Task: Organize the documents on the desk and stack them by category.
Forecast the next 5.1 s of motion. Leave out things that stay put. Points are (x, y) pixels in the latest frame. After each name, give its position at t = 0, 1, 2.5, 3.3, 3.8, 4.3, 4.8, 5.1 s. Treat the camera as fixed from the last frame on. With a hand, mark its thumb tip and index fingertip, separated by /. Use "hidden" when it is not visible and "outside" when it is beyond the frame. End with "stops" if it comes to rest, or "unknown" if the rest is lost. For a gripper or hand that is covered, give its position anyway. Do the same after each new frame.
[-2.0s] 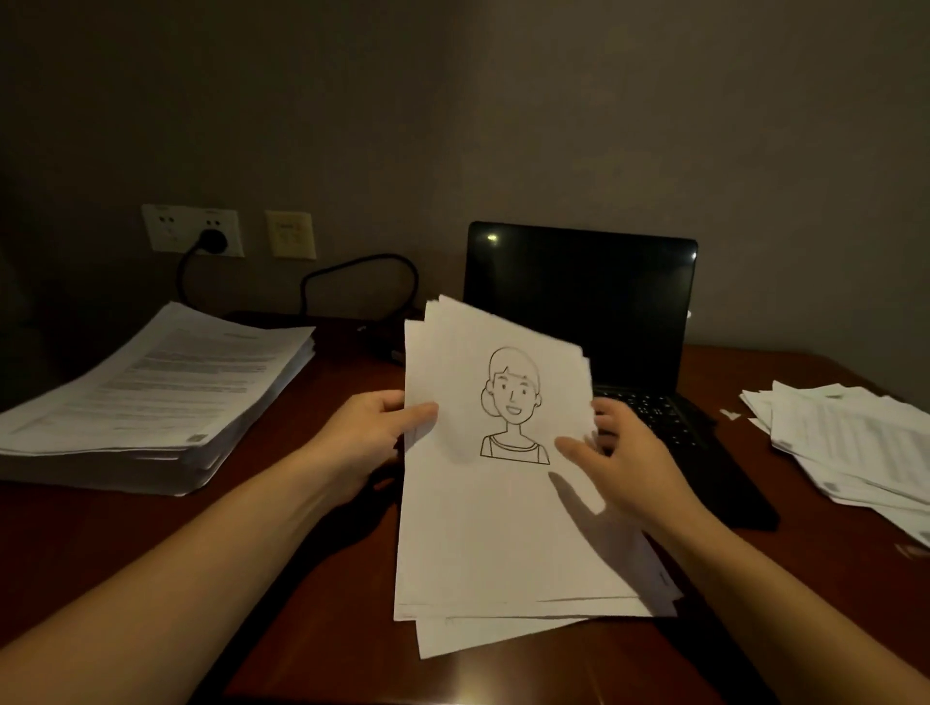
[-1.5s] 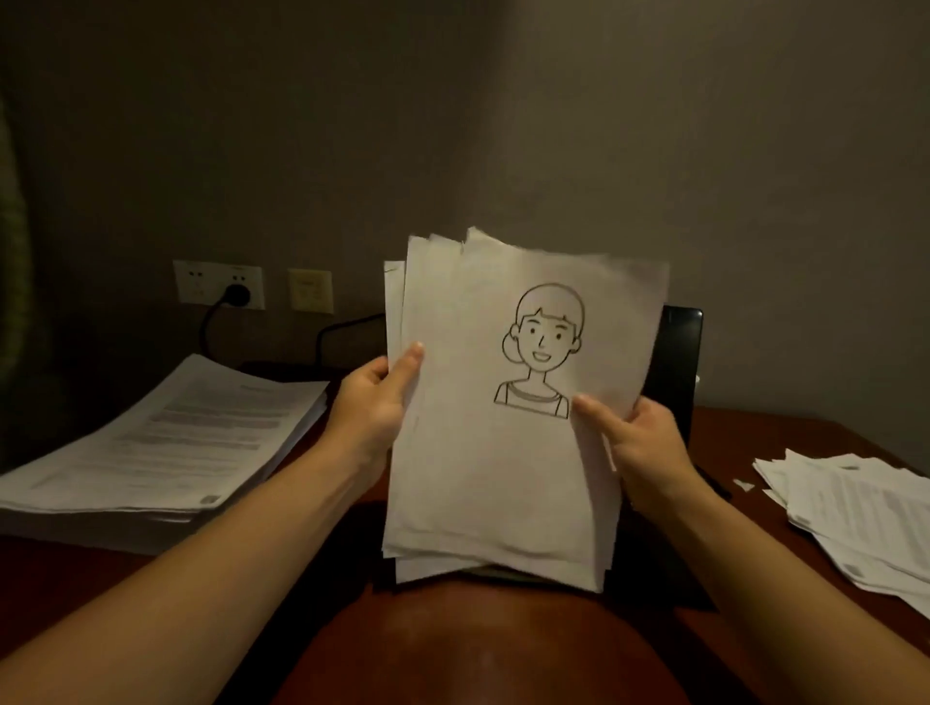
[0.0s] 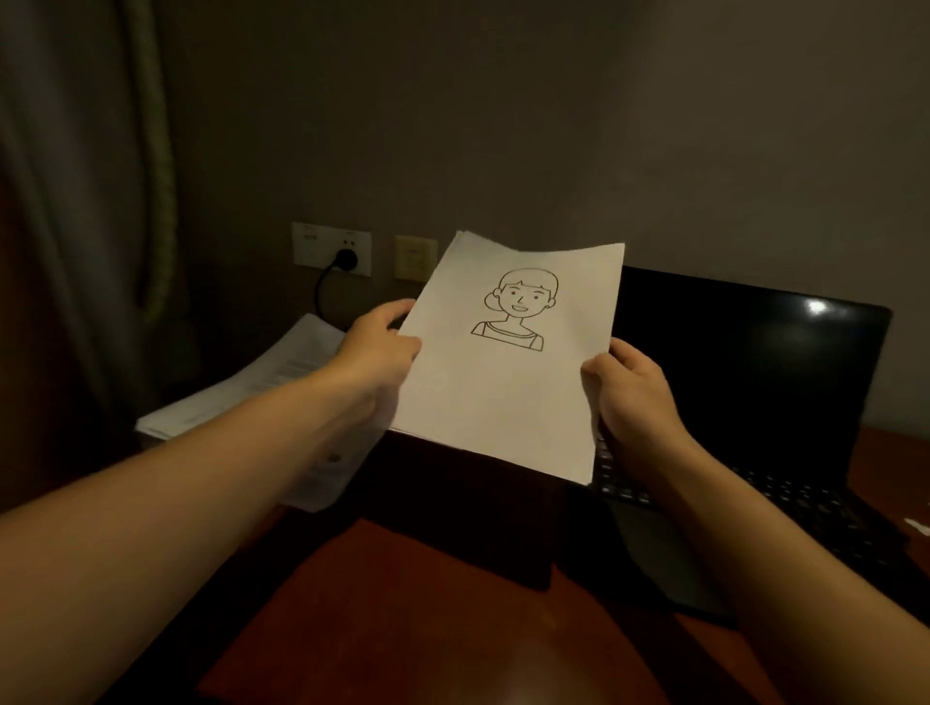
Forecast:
paper stack with portrait drawing: (509, 356) (275, 380) hidden hidden hidden (343, 382) stops
bundle of printed documents: hidden hidden outside outside outside outside (893, 374) outside
left hand: (416, 337)/(411, 297) (249, 386)/(255, 374) outside outside outside (859, 417)/(878, 411) (674, 370)/(687, 366) (811, 439)/(828, 443)
right hand: (590, 364)/(572, 351) (342, 414)/(372, 395) outside outside outside outside outside outside

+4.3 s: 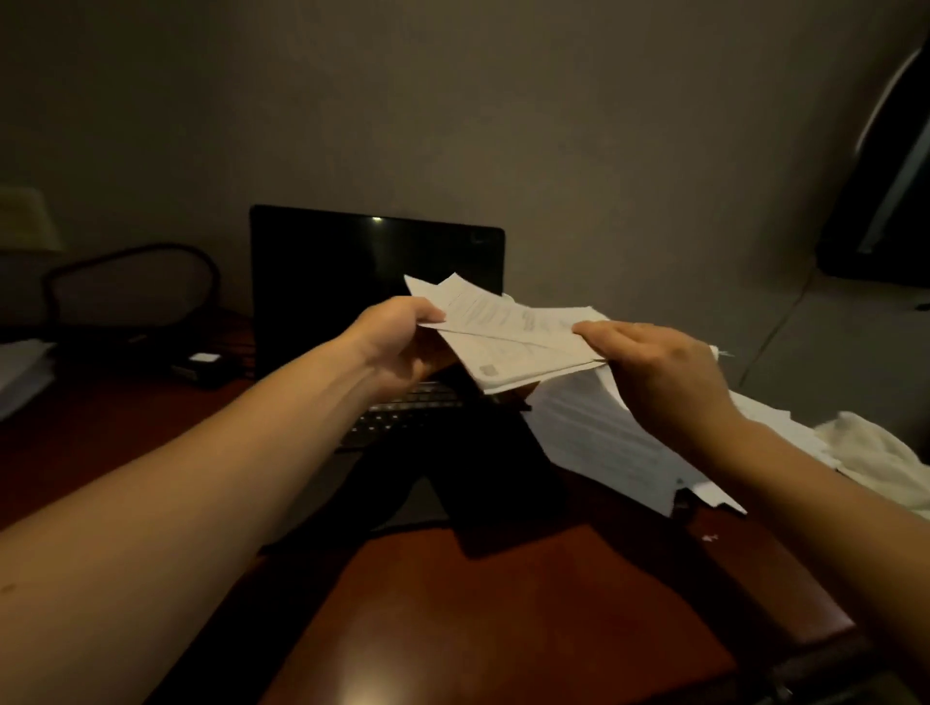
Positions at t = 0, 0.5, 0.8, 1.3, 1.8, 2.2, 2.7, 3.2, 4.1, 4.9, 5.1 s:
bundle of printed documents: (516, 342) (339, 285) (466, 321) (583, 406) (579, 409) (624, 410) (616, 321) (326, 282) (284, 482) (275, 507) (275, 505)
left hand: (447, 323)/(461, 315) (248, 309)/(280, 303) (390, 351)/(409, 351) (485, 396)/(490, 382) (488, 389)/(495, 383) (535, 388)/(538, 380) (480, 291)/(484, 292) (121, 239)/(138, 227) (218, 545)/(258, 452) (306, 544)/(323, 492) (325, 557)/(335, 500)
right hand: (615, 354)/(584, 329) (421, 261)/(414, 234) (561, 354)/(538, 332) (681, 388)/(705, 359) (648, 376)/(648, 361) (713, 374)/(713, 376) (745, 248)/(729, 246) (449, 210)/(440, 219) (318, 550)/(303, 482) (361, 567)/(358, 528) (347, 557)/(369, 487)

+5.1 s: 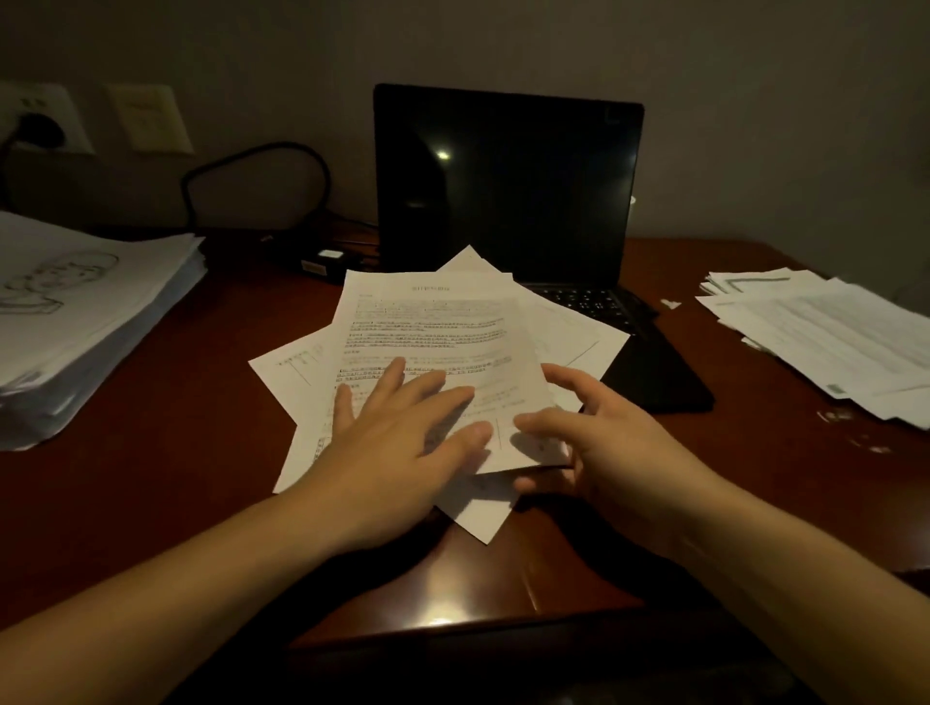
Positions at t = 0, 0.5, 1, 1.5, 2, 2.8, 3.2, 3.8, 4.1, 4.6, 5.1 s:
bundle of printed documents: (436, 375) (448, 374) (441, 386) (466, 343) (523, 421) (507, 367) (496, 169) (458, 223) (429, 237) (181, 76) (12, 224)
left hand: (494, 421)/(482, 380) (393, 330)/(363, 304) (384, 340)/(387, 357) (379, 310)/(387, 317) (365, 374)/(347, 381) (359, 258)/(374, 274) (349, 158)/(351, 142) (379, 296)/(382, 247) (354, 307)/(359, 278) (120, 184)/(149, 155) outside
right hand: (511, 424)/(522, 365) (493, 461)/(492, 401) (524, 446)/(506, 435) (524, 337)/(523, 329) (598, 386)/(590, 388) (587, 339)/(567, 336) (597, 225)/(591, 213) (539, 279)/(540, 245) (507, 283)/(516, 250) (278, 166)/(308, 178) (130, 209)/(103, 185)

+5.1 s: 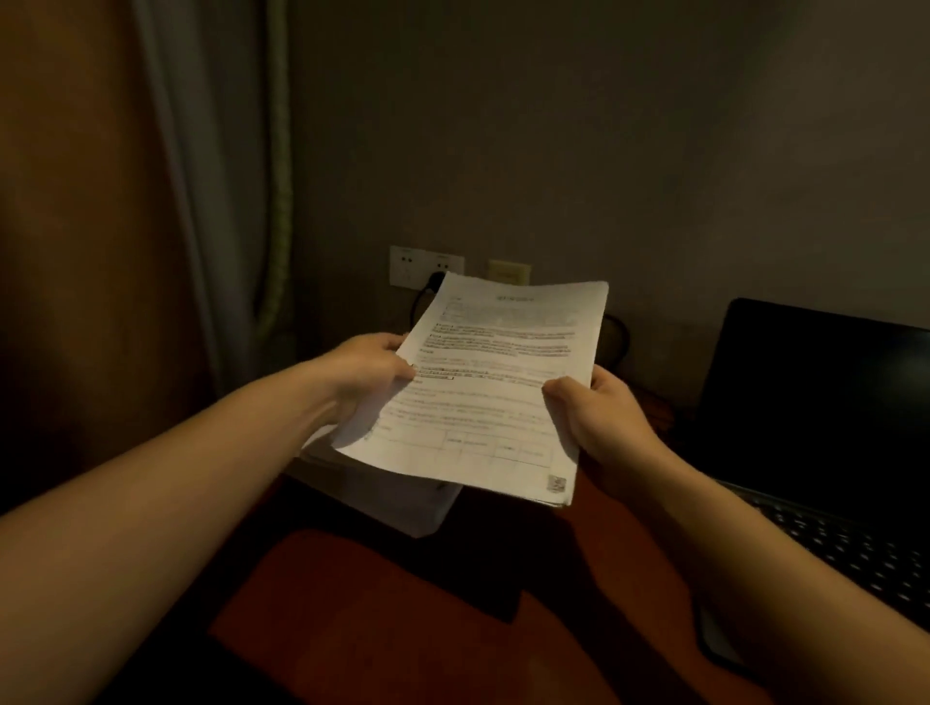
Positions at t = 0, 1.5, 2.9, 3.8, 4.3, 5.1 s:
bundle of printed documents: (487, 385) (414, 402) stops
document bundle with bordered certificate: hidden hidden outside outside outside (853, 694)
left hand: (418, 375)/(424, 352) (595, 441)/(583, 404) outside outside outside (814, 699)/(801, 592)
right hand: (546, 383)/(538, 364) (648, 458)/(663, 429) outside outside outside outside

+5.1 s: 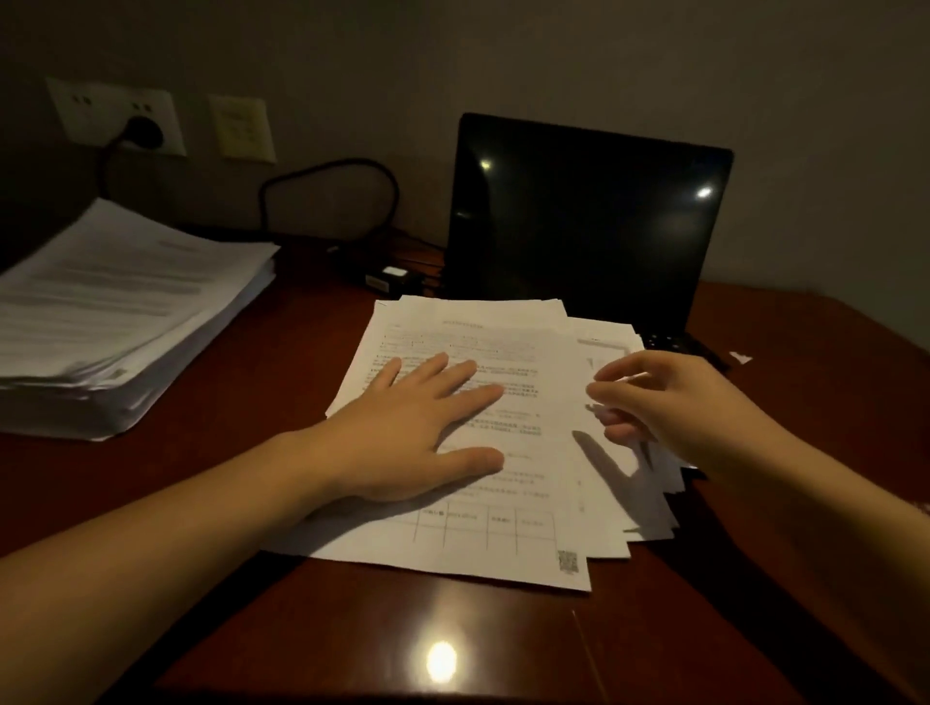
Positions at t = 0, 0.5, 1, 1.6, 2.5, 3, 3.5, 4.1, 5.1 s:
document bundle with bordered certificate: (480, 436) (458, 424) (451, 403) (468, 407) (471, 408) (478, 406) (486, 407) (476, 410) (477, 405)
left hand: (499, 455)/(506, 378) (526, 481)/(511, 387) (482, 489)/(470, 363) (443, 397)/(491, 323) (488, 458)/(493, 373) (482, 449)/(511, 378) (490, 471)/(496, 364) (489, 474)/(499, 365) (453, 381)/(461, 302)
right hand: (585, 387)/(587, 378) (558, 495)/(566, 403) (528, 436)/(522, 325) (545, 444)/(545, 324) (516, 420)/(545, 318) (525, 409)/(553, 313) (556, 410)/(563, 323) (544, 412)/(548, 333) (554, 430)/(555, 321)

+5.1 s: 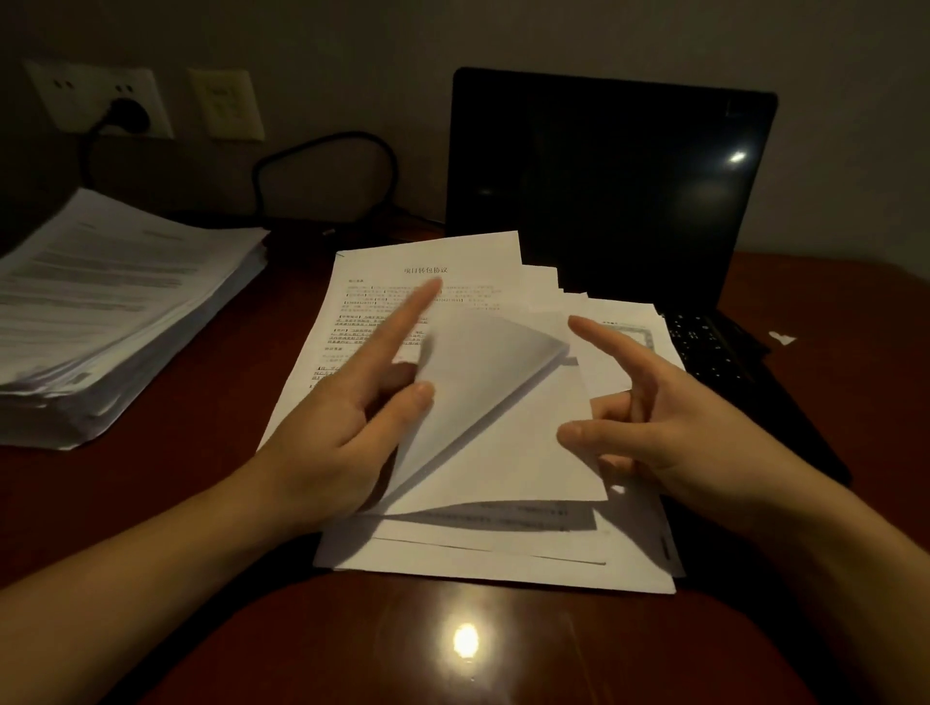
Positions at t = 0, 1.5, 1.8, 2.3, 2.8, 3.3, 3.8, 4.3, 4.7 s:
document bundle with bordered certificate: (468, 407) (480, 417) (483, 420) (477, 420) (444, 337) (429, 359) (412, 370) (339, 393) (345, 321)
single printed sheet: hidden (549, 484) (593, 479) (675, 474) (654, 410) (633, 346) (689, 5) (507, 366) (485, 469)
left hand: (439, 380)/(445, 288) (483, 499)/(522, 380) (462, 505)/(526, 394) (424, 403)/(445, 498) (358, 333)/(374, 322) (358, 342)/(376, 333) (348, 345)/(367, 330) (294, 294)/(349, 296) (307, 309)/(363, 309)
right hand: (558, 434)/(561, 306) (601, 482)/(647, 365) (675, 381)/(640, 427) (554, 396)/(564, 412) (576, 380)/(566, 345) (628, 279)/(593, 317) (740, 130)/(772, 48) (602, 341)/(587, 321) (524, 313)/(503, 300)

